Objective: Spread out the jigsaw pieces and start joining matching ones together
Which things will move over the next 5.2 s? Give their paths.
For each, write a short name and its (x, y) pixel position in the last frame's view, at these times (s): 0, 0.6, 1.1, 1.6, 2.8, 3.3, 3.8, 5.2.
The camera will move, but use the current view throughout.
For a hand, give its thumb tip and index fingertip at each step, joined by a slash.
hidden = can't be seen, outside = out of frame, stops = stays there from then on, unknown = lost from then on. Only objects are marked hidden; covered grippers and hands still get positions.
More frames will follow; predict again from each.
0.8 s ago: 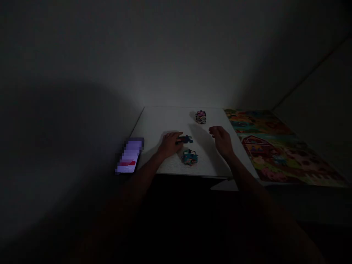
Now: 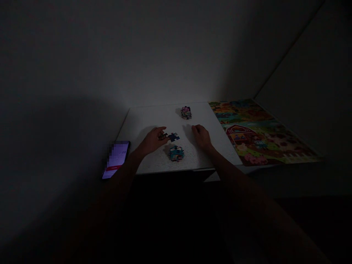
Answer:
dark blue jigsaw piece: (173, 137) (173, 137) (173, 137) (172, 137) (173, 141) (170, 150) (170, 152) hidden
dark jigsaw piece with orange markings: (163, 136) (178, 149) (176, 152) (176, 152) (176, 152) hidden hidden hidden
bunch of teal and red jigsaw pieces: (177, 154) (177, 154) (177, 154) (177, 154) (177, 154) (177, 154) (176, 155) (175, 147)
left hand: (168, 138)/(167, 129) (181, 156)/(183, 142) (167, 144)/(168, 137) (162, 145)/(167, 140) (162, 145)/(167, 140) (162, 144)/(166, 140) (159, 142)/(163, 136) (173, 150)/(176, 142)
right hand: (193, 126)/(192, 131) (193, 126)/(192, 131) (184, 134)/(184, 129) (175, 142)/(174, 134) (181, 139)/(185, 137) (177, 148)/(179, 146) (174, 165)/(173, 144) (176, 138)/(174, 131)

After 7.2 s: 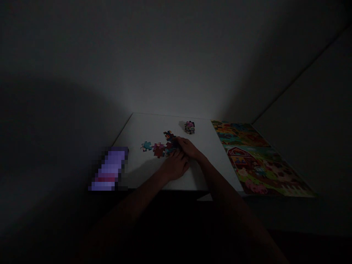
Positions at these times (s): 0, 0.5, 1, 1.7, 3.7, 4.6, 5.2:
bunch of teal and red jigsaw pieces: (167, 148) (171, 150) (176, 149) (170, 147) (166, 147) (170, 147) (165, 145)
left hand: (189, 163)/(188, 158) (186, 159)/(188, 145) (177, 146)/(177, 139) (166, 144)/(164, 137) (189, 158)/(193, 144) (170, 140)/(170, 133) (165, 149)/(161, 140)
right hand: (177, 136)/(171, 139) (188, 151)/(187, 142) (178, 168)/(184, 154) (178, 161)/(186, 151) (171, 141)/(169, 139) unknown

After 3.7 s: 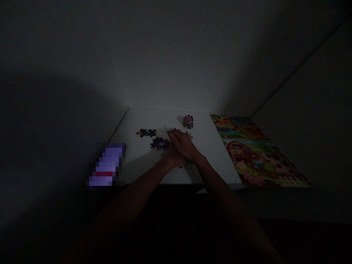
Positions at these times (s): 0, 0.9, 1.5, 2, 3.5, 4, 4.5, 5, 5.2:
bunch of teal and red jigsaw pieces: (164, 142) (168, 142) (164, 140) (158, 142) (157, 141) (160, 137) (165, 134) (160, 132) (159, 133)
left hand: (188, 153)/(191, 139) (169, 136)/(168, 128) (164, 144)/(159, 135) (170, 156)/(162, 142) (177, 158)/(175, 146) (173, 143)/(169, 134) (167, 131)/(164, 124) (155, 138)/(152, 130) (157, 146)/(152, 137)

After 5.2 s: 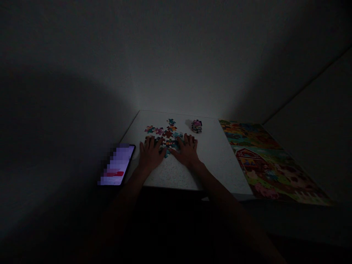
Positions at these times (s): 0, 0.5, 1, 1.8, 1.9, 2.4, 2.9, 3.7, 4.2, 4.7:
bunch of teal and red jigsaw pieces: (168, 136) (164, 134) (160, 127) (158, 125) (157, 125) (157, 124) (156, 124) (154, 124) stops
left hand: (165, 149)/(160, 139) (167, 149)/(161, 138) (162, 137)/(157, 129) (156, 127)/(152, 123) (155, 126)/(152, 124) (166, 134)/(157, 128) (156, 129)/(154, 124) (170, 135)/(169, 129) (166, 132)/(165, 127) (172, 135)/(174, 131)
right hand: (169, 149)/(178, 137) (167, 144)/(174, 133) (165, 136)/(169, 129) (161, 130)/(163, 124) (162, 129)/(163, 124) (169, 129)/(172, 126) (166, 133)/(163, 127) (172, 128)/(167, 124) (191, 121)/(193, 117) (191, 126)/(196, 118)

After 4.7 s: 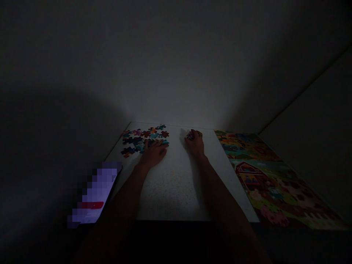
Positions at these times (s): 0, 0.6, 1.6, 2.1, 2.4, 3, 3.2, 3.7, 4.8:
bunch of pink and dark jigsaw pieces: (191, 136) (195, 139) (186, 151) (187, 152) (188, 155) (188, 155) (185, 154) (188, 151) (192, 158)
left hand: (165, 150)/(168, 145) (162, 148)/(164, 144) (167, 149)/(170, 143) (185, 168)/(188, 157) (185, 167)/(186, 159) (181, 157)/(182, 150) (181, 156)/(181, 147) (185, 157)/(187, 148) (189, 173)/(189, 160)
right hand: (186, 139)/(191, 130) (194, 137)/(199, 133) (180, 156)/(183, 145) (191, 154)/(190, 147) (195, 151)/(195, 147) (194, 153)/(197, 149) (189, 155)/(191, 147) (188, 154)/(190, 147) unknown

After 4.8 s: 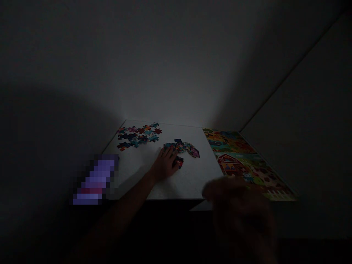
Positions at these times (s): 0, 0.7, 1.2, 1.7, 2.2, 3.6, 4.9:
bunch of pink and dark jigsaw pieces: (181, 150) (182, 153) (183, 156) (181, 156) stops
left hand: (179, 164)/(179, 153) (191, 163)/(192, 156) (187, 151)/(189, 145) (181, 149)/(182, 145) (171, 157)/(174, 150) (181, 154)/(185, 146) (176, 164)/(176, 155)

